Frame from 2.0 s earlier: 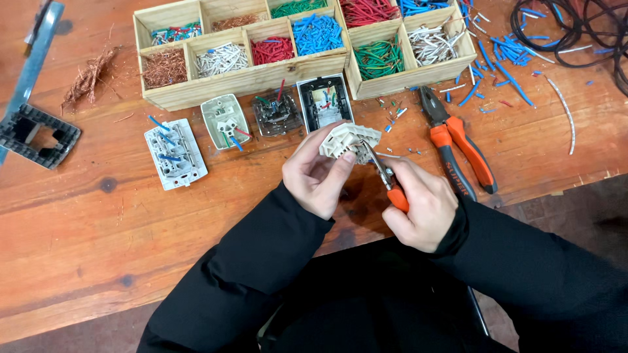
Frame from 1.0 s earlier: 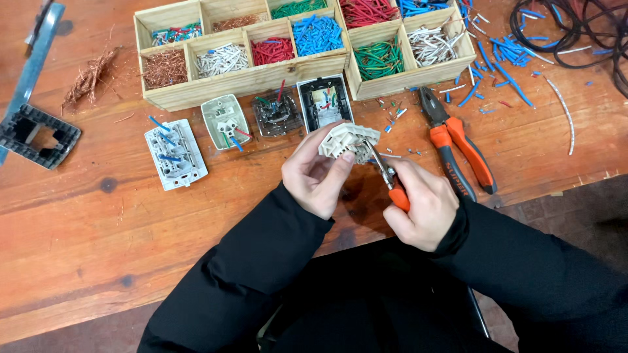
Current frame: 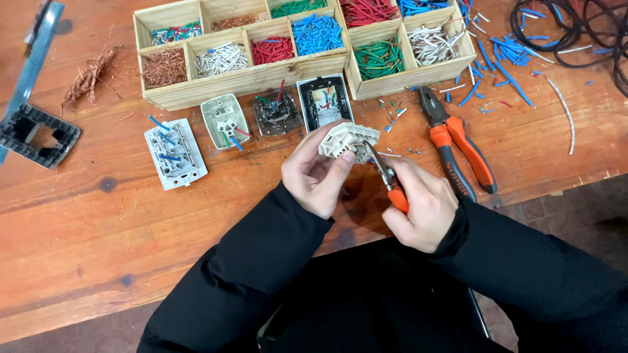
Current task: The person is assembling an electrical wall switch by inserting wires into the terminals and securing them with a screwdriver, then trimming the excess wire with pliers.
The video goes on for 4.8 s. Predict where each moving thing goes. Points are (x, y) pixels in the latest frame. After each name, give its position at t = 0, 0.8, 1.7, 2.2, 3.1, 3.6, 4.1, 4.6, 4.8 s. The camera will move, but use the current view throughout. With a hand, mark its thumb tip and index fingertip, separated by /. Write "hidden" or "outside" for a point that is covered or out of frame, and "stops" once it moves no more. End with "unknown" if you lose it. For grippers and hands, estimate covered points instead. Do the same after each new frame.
white switch mechanism with blue and white wires: (349, 141) (349, 141) (343, 148) (344, 151) (348, 158) (371, 161) (403, 180) (385, 171) (378, 170)
orange-handled pruning shears: (392, 186) (390, 187) (397, 191) (403, 195) (487, 135) (491, 110) (493, 103) (503, 95) (498, 95)
left hand: (350, 151)/(339, 123) (350, 150)/(339, 124) (349, 157)/(341, 126) (349, 158)/(345, 126) (353, 161)/(351, 128) (374, 167)/(374, 143) (417, 186)/(428, 166) (399, 186)/(400, 154) (393, 193)/(393, 153)
right hand: (391, 199)/(375, 161) (390, 200)/(377, 164) (402, 204)/(384, 169) (407, 209)/(386, 177) (467, 157)/(455, 125) (482, 121)/(465, 94) (479, 109)/(476, 78) (488, 104)/(510, 89) (482, 108)/(505, 91)

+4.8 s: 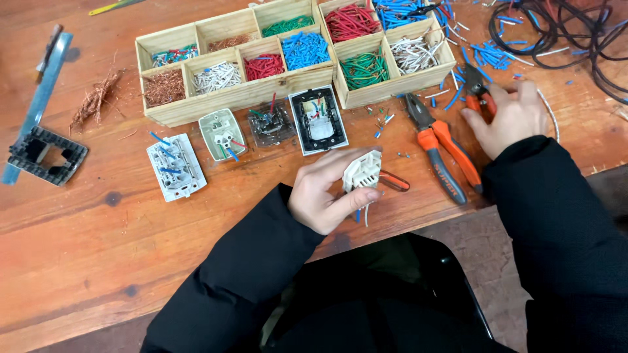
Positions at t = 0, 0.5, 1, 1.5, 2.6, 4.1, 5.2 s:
white switch mechanism with blue and white wires: (362, 173) (348, 178) (342, 177) (337, 193) (337, 187) (335, 179) (336, 177)
left hand: (377, 193)/(375, 156) (366, 197)/(362, 159) (359, 190)/(354, 158) (349, 181)/(351, 159) (349, 177)/(349, 155) (346, 178)/(343, 150) (333, 170)/(338, 139)
right hand: (466, 112)/(487, 94) (370, 180)/(371, 178) (368, 178)/(367, 177) (366, 181)/(366, 181) (358, 173)/(363, 183) (362, 171)/(358, 171) (345, 172)/(347, 170)

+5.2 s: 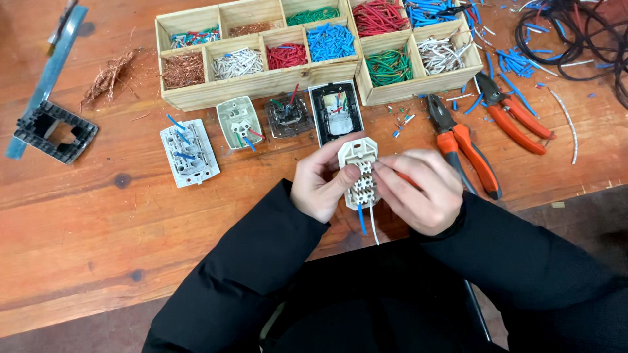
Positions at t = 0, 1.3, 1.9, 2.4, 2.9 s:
white switch mechanism with blue and white wires: (360, 174) (314, 176) (295, 195) (296, 113) (284, 112)
left hand: (358, 166)/(363, 135) (313, 191)/(300, 158) (290, 205)/(283, 176) (249, 186)/(246, 172) (275, 198)/(273, 184)
right hand: (372, 169)/(374, 168) (327, 208)/(332, 173) (303, 216)/(294, 182) (306, 135)/(305, 95) (316, 138)/(312, 96)

